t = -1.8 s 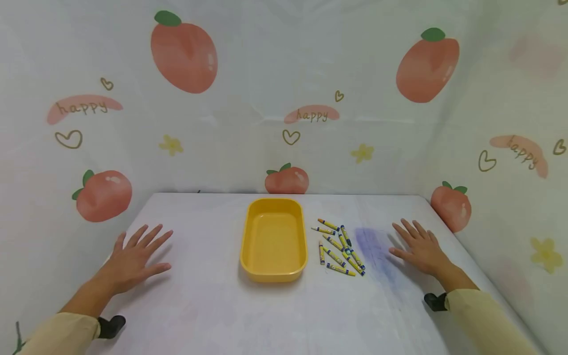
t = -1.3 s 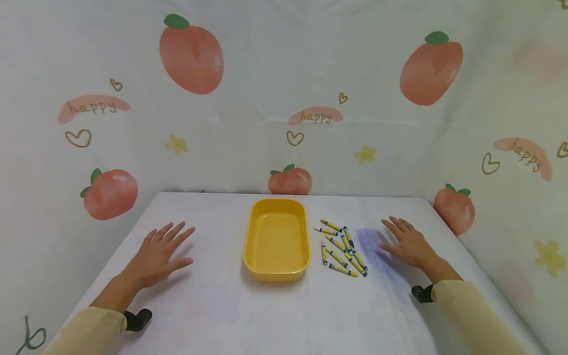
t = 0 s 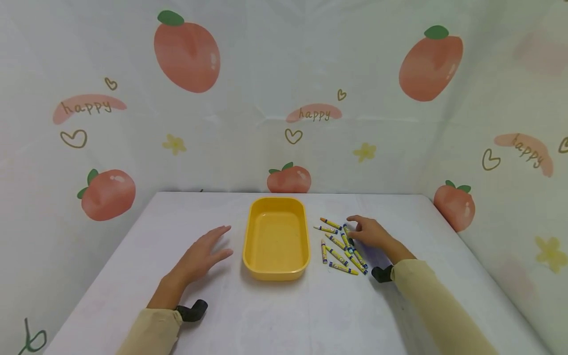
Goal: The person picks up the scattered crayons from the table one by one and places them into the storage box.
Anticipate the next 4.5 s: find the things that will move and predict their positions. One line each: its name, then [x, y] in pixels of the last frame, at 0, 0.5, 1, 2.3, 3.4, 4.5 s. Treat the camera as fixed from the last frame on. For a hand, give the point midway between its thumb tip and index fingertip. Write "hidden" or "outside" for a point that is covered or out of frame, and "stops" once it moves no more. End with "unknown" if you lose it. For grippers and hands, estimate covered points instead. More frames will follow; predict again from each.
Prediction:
black crayon in yellow wrapper: [347, 233] [347, 233] [348, 233] [333, 212] [289, 209] [279, 226]
left hand: [228, 240] [237, 239] [244, 239] [249, 242] stops
right hand: [346, 229] [344, 231] [345, 231] [329, 211] [286, 211] [278, 225]

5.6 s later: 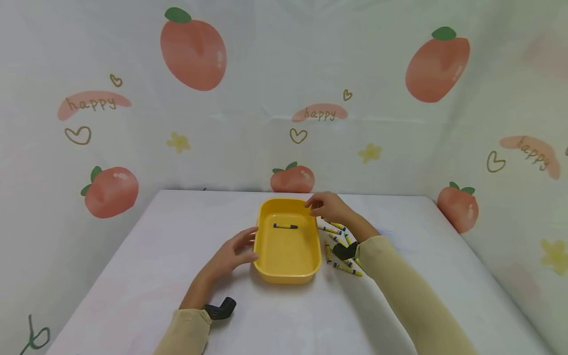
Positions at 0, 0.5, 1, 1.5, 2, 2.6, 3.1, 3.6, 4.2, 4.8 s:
pink crayon in yellow wrapper: [328, 254] [328, 254] [328, 254] [328, 254] [328, 253] [328, 252] [329, 233] [318, 216] [296, 209] [287, 222]
right hand: [306, 211] [322, 226] [327, 242] [324, 247] [324, 247] [322, 247] [325, 228] [315, 210] [290, 208] [282, 222]

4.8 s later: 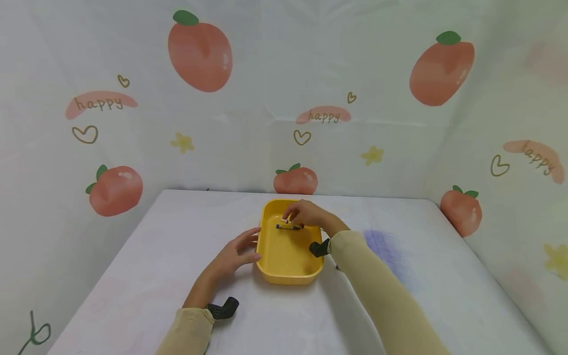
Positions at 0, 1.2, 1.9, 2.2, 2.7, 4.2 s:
pink crayon in yellow wrapper: [290, 223] [285, 238] stops
right hand: [285, 223] [289, 216] [314, 220] [324, 226] [335, 235] [335, 239]

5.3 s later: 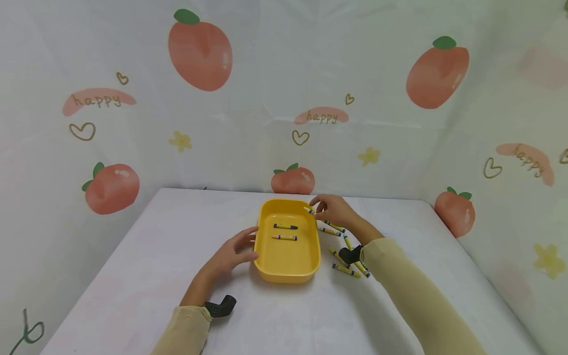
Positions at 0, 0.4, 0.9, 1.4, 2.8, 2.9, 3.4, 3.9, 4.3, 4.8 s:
peach crayon in yellow wrapper: [313, 212] [299, 215] [293, 220] [285, 230] [282, 243] stops
right hand: [310, 213] [295, 215] [286, 221] [280, 230] [279, 244] [279, 243] [282, 234] [291, 220] [307, 218] [323, 225]

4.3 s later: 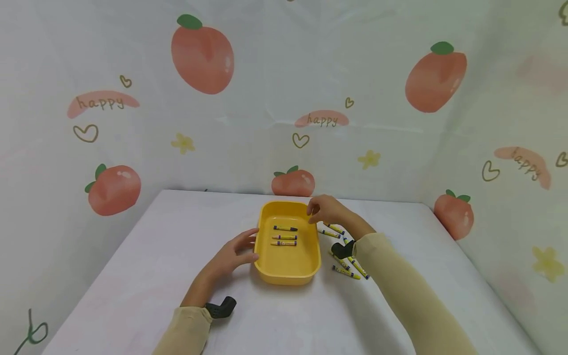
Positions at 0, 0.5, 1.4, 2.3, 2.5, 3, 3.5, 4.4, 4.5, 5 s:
gray crayon in yellow wrapper: [329, 234] [329, 234] [328, 233] [326, 216] [322, 211] [305, 209] [290, 217] [286, 231] stops
right hand: [307, 220] [322, 227] [326, 234] [320, 214] [315, 209] [298, 208] [285, 217] [294, 208] [298, 205] [314, 209]

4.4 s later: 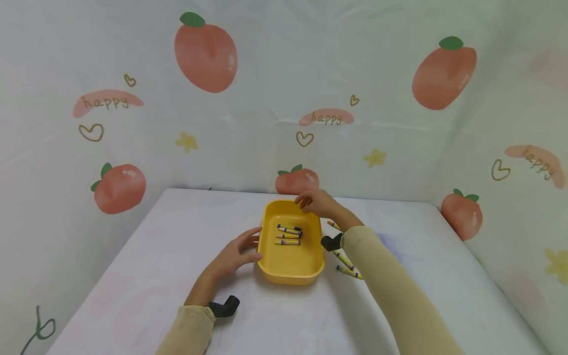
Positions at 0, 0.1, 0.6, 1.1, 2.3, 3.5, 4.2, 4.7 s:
orange crayon in yellow wrapper: [335, 225] [335, 225] [335, 225] [335, 225] [336, 218] [319, 199] [301, 202] [295, 222]
right hand: [298, 207] [302, 205] [318, 208] [327, 216] [335, 220] [316, 201] [298, 202] [293, 206]

